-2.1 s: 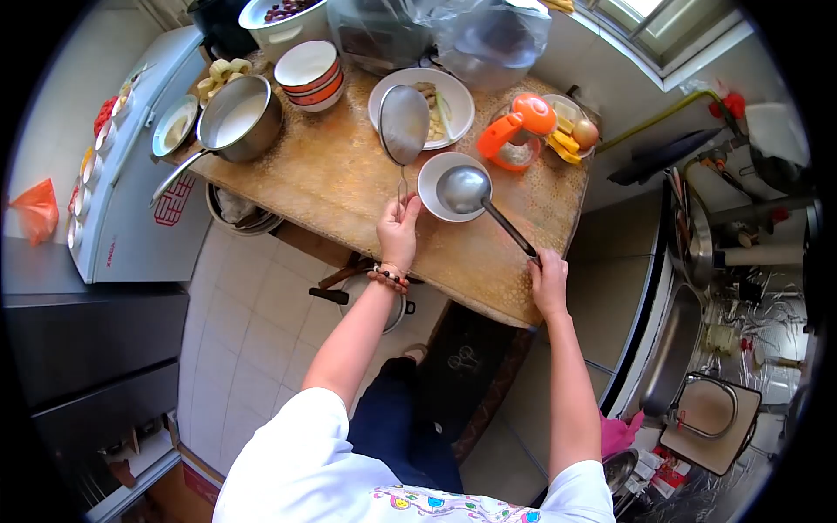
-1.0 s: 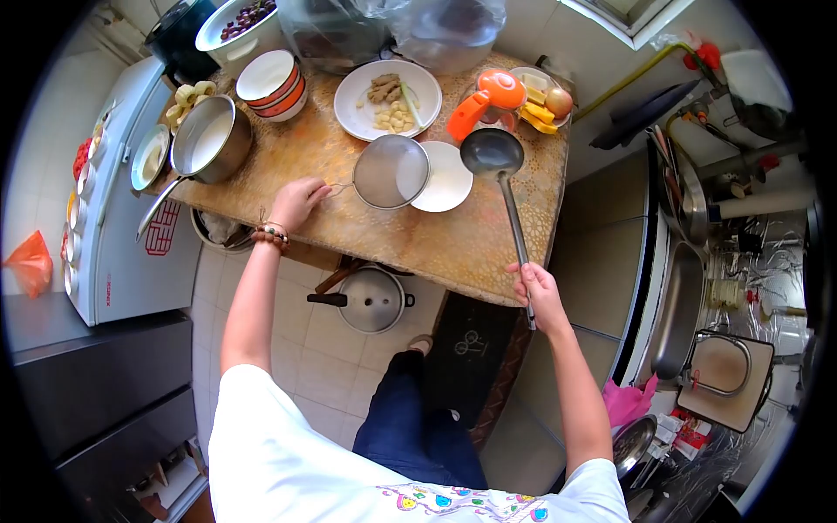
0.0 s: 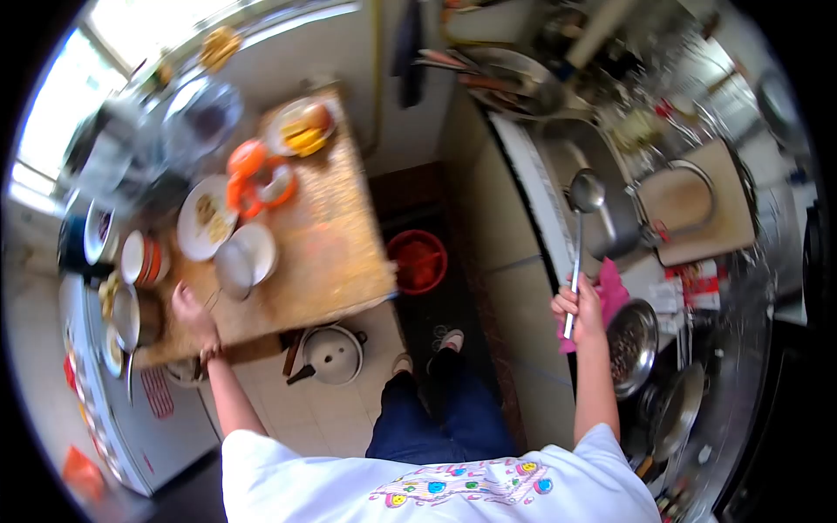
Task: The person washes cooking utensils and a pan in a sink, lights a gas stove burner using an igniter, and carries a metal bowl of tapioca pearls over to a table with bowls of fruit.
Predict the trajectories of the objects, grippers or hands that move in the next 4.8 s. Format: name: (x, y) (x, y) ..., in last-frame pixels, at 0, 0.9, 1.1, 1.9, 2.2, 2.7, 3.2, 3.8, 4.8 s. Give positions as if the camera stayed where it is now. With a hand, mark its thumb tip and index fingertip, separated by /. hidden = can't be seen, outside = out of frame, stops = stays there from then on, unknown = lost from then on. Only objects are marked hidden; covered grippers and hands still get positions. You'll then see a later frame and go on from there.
steel ladle: (582, 212) (613, 197) (610, 195) (587, 215) (581, 214) (597, 203) (606, 201) (588, 202) (600, 200)
yellow and blue sponge: hidden (589, 73) (589, 73) (574, 63) (573, 60) (624, 216) (610, 212) (583, 207) (598, 209)
left hand: (190, 287)/(189, 281) (607, 221)/(605, 226) (604, 217)/(601, 221) (589, 223)/(583, 230) (582, 224)/(578, 229) (589, 218)/(585, 221) (598, 221)/(594, 224) (582, 208)/(571, 205) (594, 215)/(587, 216)
right hand: (583, 272)/(571, 277) (647, 230)/(643, 244) (647, 226)/(641, 240) (573, 69)/(579, 71) (573, 67)/(581, 64) (607, 218)/(619, 221) (602, 205)/(597, 208) (582, 211)/(581, 210) (595, 204)/(594, 215)

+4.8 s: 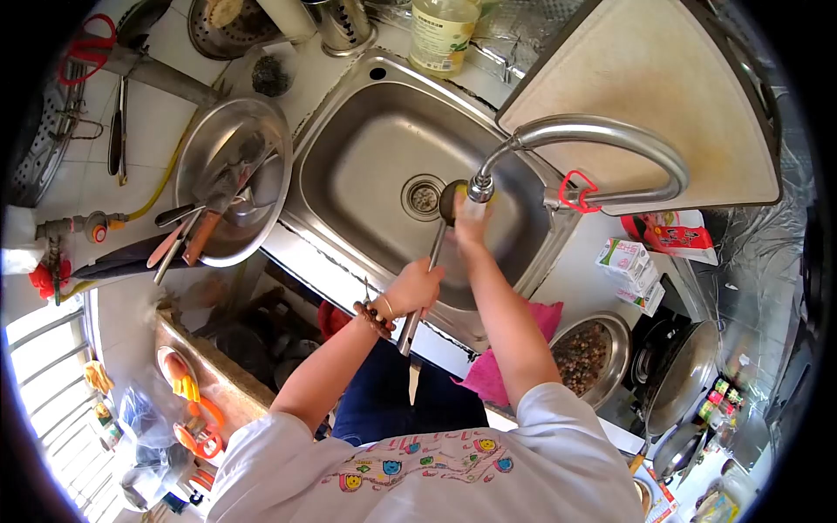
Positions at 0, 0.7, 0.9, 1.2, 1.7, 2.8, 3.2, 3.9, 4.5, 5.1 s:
steel ladle: (443, 225) (435, 220) (432, 217) (427, 212) (449, 229) (439, 217) (454, 221) (461, 229) (453, 222) (454, 228)
yellow and blue sponge: (464, 197) (461, 191) (494, 200) (485, 220) (460, 195) (464, 212) (469, 185) (461, 201) (464, 196) (453, 222)
left hand: (442, 267)/(431, 278) (435, 267)/(428, 277) (425, 260)/(413, 276) (410, 266)/(396, 264) (404, 281)/(404, 269) (398, 265)/(397, 254) (408, 272)/(408, 248) (411, 274)/(405, 259) (422, 271)/(415, 268) (446, 256)/(451, 276)
right hand: (457, 190)/(470, 192) (454, 184)/(448, 195) (472, 193)/(468, 195) (480, 210)/(485, 188) (453, 190)/(462, 186) (464, 195)/(468, 189) (461, 181)/(464, 188) (464, 193)/(462, 201) (461, 183)/(464, 185) (466, 210)/(457, 209)

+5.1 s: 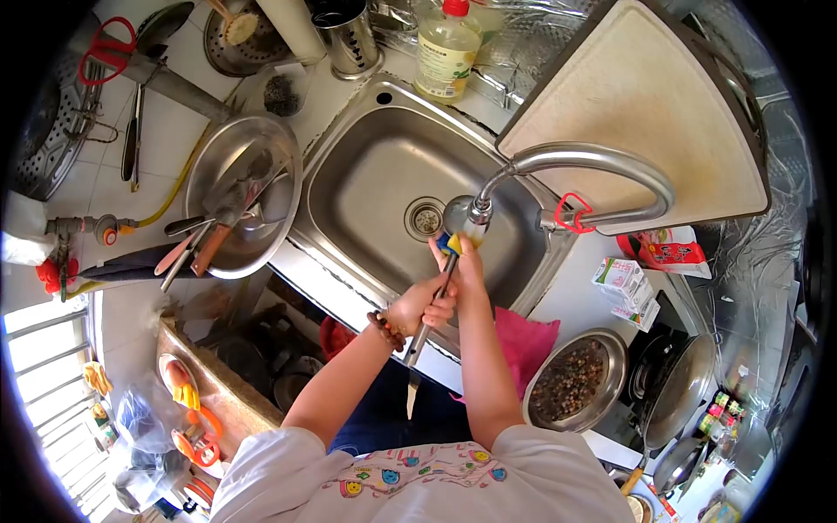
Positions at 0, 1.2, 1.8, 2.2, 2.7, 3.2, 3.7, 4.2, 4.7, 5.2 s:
steel ladle: (455, 248) (436, 243) (453, 238) (447, 251) (452, 265) (442, 261) (441, 257) (414, 271) (256, 199) (254, 187)
yellow and blue sponge: (454, 243) (457, 212) (455, 226) (506, 231) (509, 220) (513, 244) (362, 133) (286, 73) stops
left hand: (447, 276)/(451, 295) (414, 273)/(397, 291) (452, 278)/(444, 299) (433, 285)/(428, 305) (438, 291)/(433, 308) (430, 297)/(424, 311) (418, 312)/(413, 309) (365, 309)/(367, 299) (230, 277)/(223, 267) (235, 239)/(223, 227)
right hand: (466, 232)/(458, 231) (445, 218)/(448, 219) (458, 216)/(457, 221) (507, 220)/(516, 211) (521, 202)/(510, 223) (530, 229)/(515, 231) (322, 125)/(352, 91) (381, 200)/(381, 188) (469, 198)/(463, 201) (476, 197)/(474, 201)

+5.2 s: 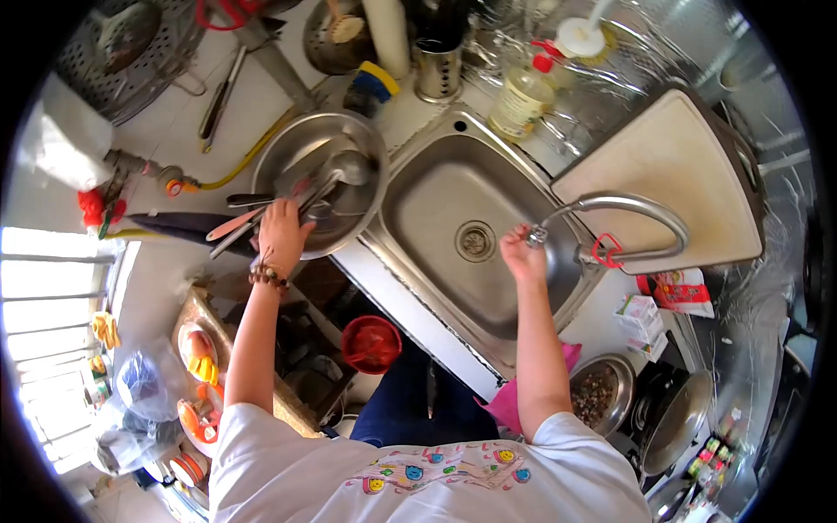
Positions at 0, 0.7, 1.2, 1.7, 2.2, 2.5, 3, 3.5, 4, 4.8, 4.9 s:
left hand: (313, 221)/(305, 207) (532, 243)/(530, 247) (502, 262)/(504, 277) (486, 293)/(474, 275) (487, 328)/(479, 294) (493, 423)/(491, 423) (498, 421)/(483, 417) (543, 513)/(547, 500) outside outside outside
right hand: (530, 226)/(528, 229) (583, 269)/(568, 257) (535, 277)/(522, 268) (513, 294)/(513, 272) (518, 329)/(516, 296) (548, 488)/(559, 446) (535, 468)/(558, 422) outside/(561, 512) outside (651, 521)/(653, 521) outside

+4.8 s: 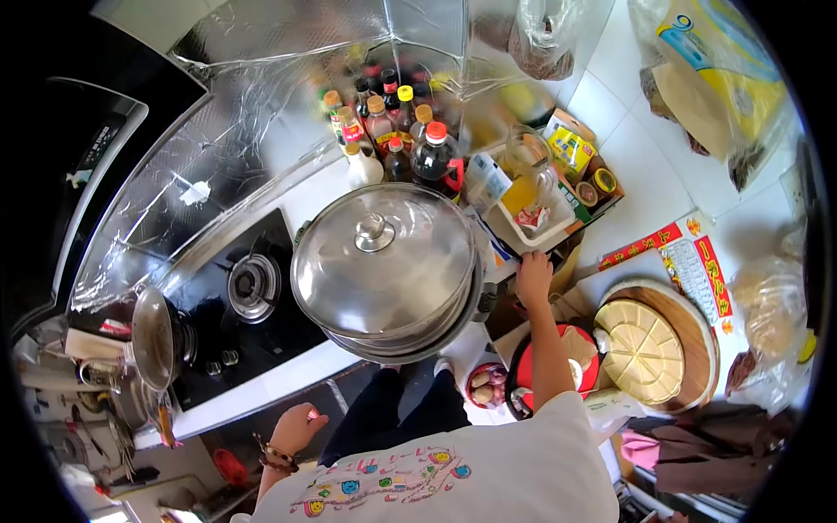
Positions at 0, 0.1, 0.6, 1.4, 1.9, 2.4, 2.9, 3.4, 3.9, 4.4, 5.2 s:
long gas igniter with black handle: (504, 246) (517, 256) (486, 275) (155, 415) (216, 367) (209, 353) (199, 351) (197, 351) (201, 351) (238, 359) (274, 373)
left hand: (325, 418)/(315, 419) (337, 421)/(327, 422) (367, 411)/(364, 405) (166, 435)/(172, 428) (203, 378)/(204, 383) (211, 360)/(211, 373) (208, 359)/(210, 376) (208, 359)/(211, 373) stops
right hand: (522, 264)/(526, 257) (533, 273)/(538, 264) (505, 328)/(490, 324) (178, 439)/(186, 442) (230, 376)/(240, 385) (222, 355)/(234, 355) (210, 353)/(215, 351) (207, 354)/(212, 352) (211, 356)/(218, 350) (254, 372)/(262, 371) (290, 397)/(289, 393)

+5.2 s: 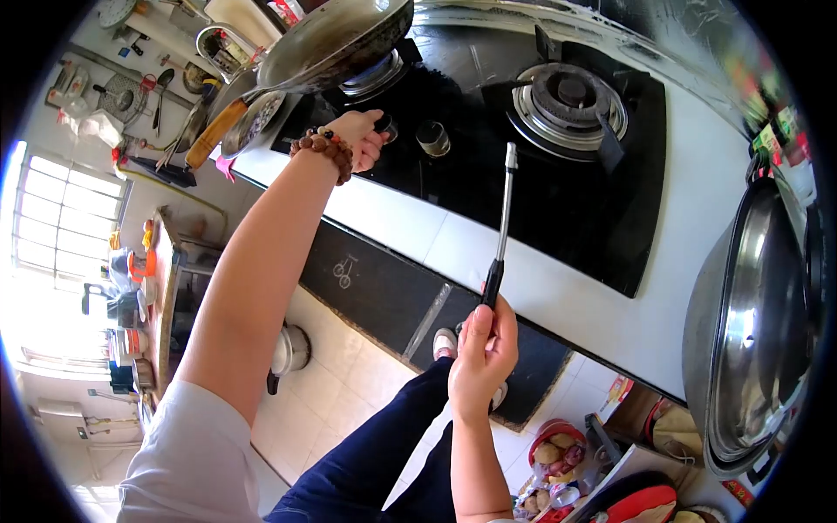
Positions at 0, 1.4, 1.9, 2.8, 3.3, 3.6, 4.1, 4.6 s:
long gas igniter with black handle: (502, 243) (542, 292) (547, 299) (581, 314) (615, 310) (671, 392) hidden (770, 421)
left hand: (383, 111)/(381, 133) (387, 132)/(385, 106) (389, 131)/(383, 108) (390, 128)/(380, 108) (364, 149)/(359, 147) (348, 233)/(330, 245) (439, 333)/(391, 342) (409, 422)/(386, 416)
right hand: (483, 308)/(482, 296) (522, 352)/(528, 333) (524, 363)/(534, 339) (549, 377)/(567, 353) (589, 395)/(617, 364) (637, 502)/(684, 468) unknown

